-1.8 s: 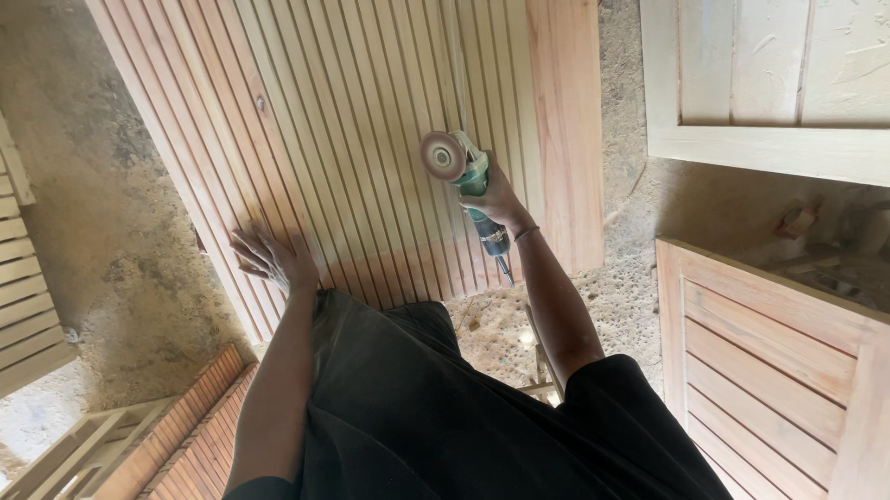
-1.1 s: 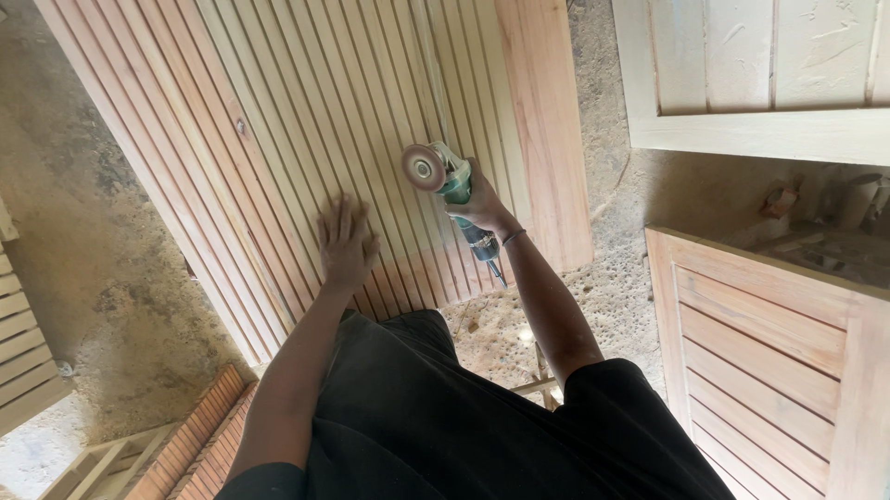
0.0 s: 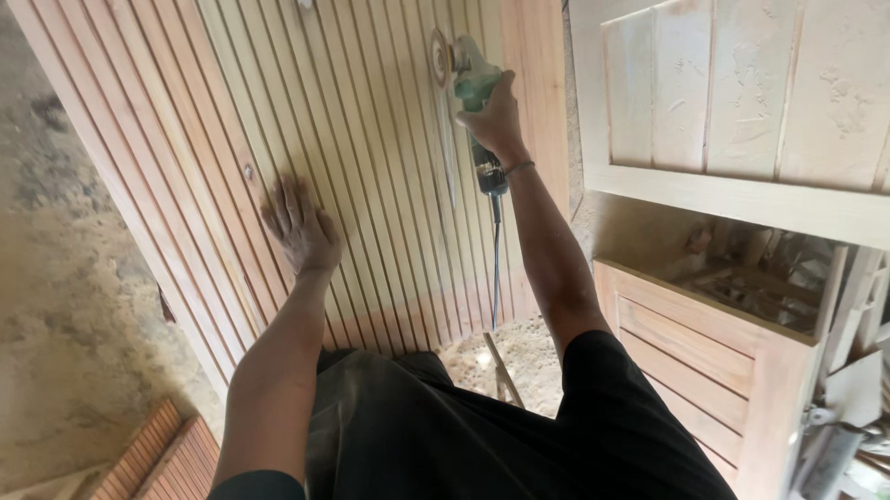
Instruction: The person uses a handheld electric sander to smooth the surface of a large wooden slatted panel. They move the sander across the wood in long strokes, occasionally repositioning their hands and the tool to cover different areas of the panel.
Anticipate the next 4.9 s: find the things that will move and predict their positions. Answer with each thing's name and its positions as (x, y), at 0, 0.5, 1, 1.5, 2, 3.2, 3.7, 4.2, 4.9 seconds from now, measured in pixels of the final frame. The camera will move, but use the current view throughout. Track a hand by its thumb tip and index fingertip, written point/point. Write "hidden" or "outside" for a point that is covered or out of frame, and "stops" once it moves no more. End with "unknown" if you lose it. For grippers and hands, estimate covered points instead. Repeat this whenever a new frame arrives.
green handheld electric sander: (476, 97) (473, 90) (473, 94) (483, 163) (492, 228) (514, 366) (554, 380) (647, 405) (504, 248)
left hand: (322, 209)/(298, 173) (323, 207)/(299, 171) (322, 204)/(298, 169) (326, 206)/(297, 169) (322, 226)/(308, 187) (304, 336)/(292, 309) (306, 321)/(291, 300) (303, 363)/(294, 338) (327, 357)/(287, 358)
right hand: (460, 105)/(493, 71) (458, 103)/(490, 71) (456, 110)/(491, 72) (468, 173)/(500, 138) (479, 242)/(514, 205) (503, 384)/(522, 352) (536, 385)/(567, 361) (626, 402)/(664, 395) (502, 269)/(499, 228)

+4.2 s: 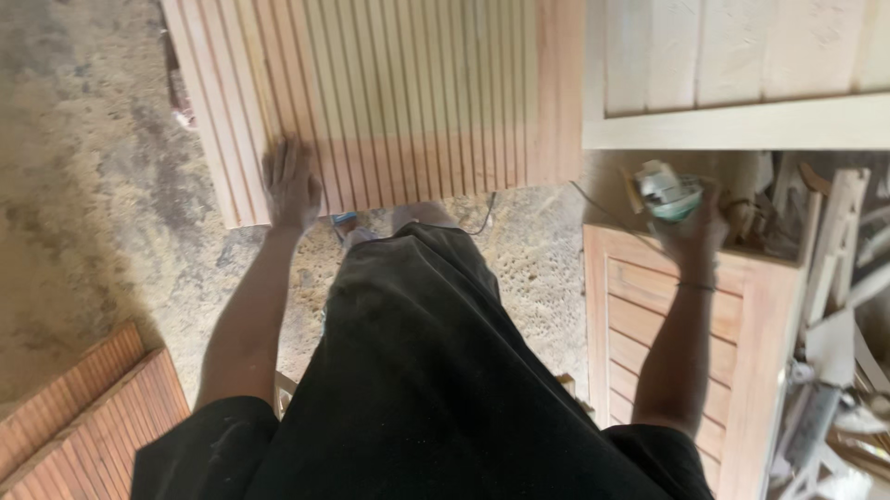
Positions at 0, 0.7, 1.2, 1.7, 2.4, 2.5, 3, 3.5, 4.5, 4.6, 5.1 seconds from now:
green handheld electric sander: (672, 201) (532, 55) (510, 68) (508, 77) stops
left hand: (310, 176)/(306, 142) (336, 178)/(294, 170) (332, 171)/(290, 149) (324, 166)/(284, 146) (318, 163)/(284, 140) (318, 164)/(282, 142) (319, 159)/(281, 142) stops
right hand: (648, 209)/(691, 181) (528, 76)/(527, 36) (505, 84)/(499, 61) (502, 94)/(496, 68) (503, 90)/(508, 49) (502, 88)/(508, 46) (507, 88)/(513, 46) (504, 88)/(509, 47) (502, 94)/(506, 53) stops

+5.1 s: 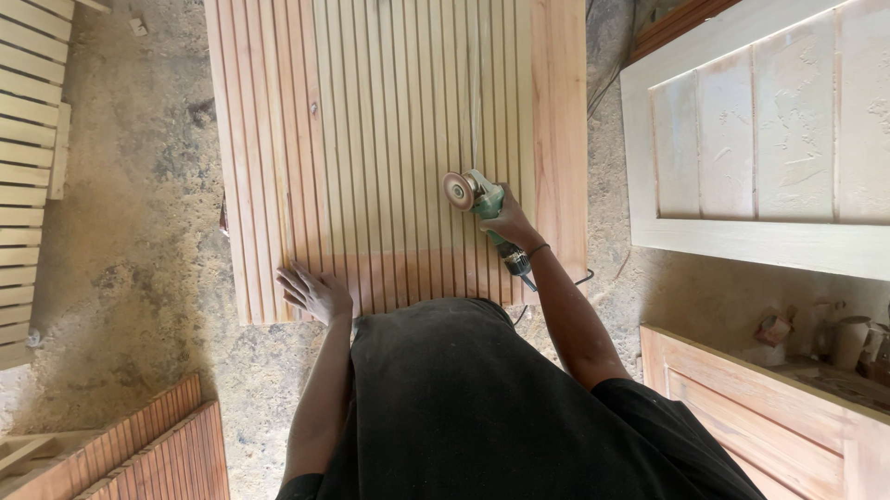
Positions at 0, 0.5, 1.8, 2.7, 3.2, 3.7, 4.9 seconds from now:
green handheld electric sander: (488, 208) (486, 207) (481, 204) (506, 207) (546, 232) (617, 250) (705, 40)
left hand: (321, 273)/(288, 260) (318, 270)/(284, 260) (265, 208)/(239, 185) (445, 232)/(415, 218) (441, 238)/(416, 223) (442, 240)/(419, 224) (518, 53)/(483, 51)
right hand: (482, 223)/(489, 189) (480, 223)/(487, 188) (470, 215)/(480, 179) (497, 213)/(500, 176) (531, 244)/(563, 215) (609, 247)/(611, 237) (691, 25)/(685, 32)

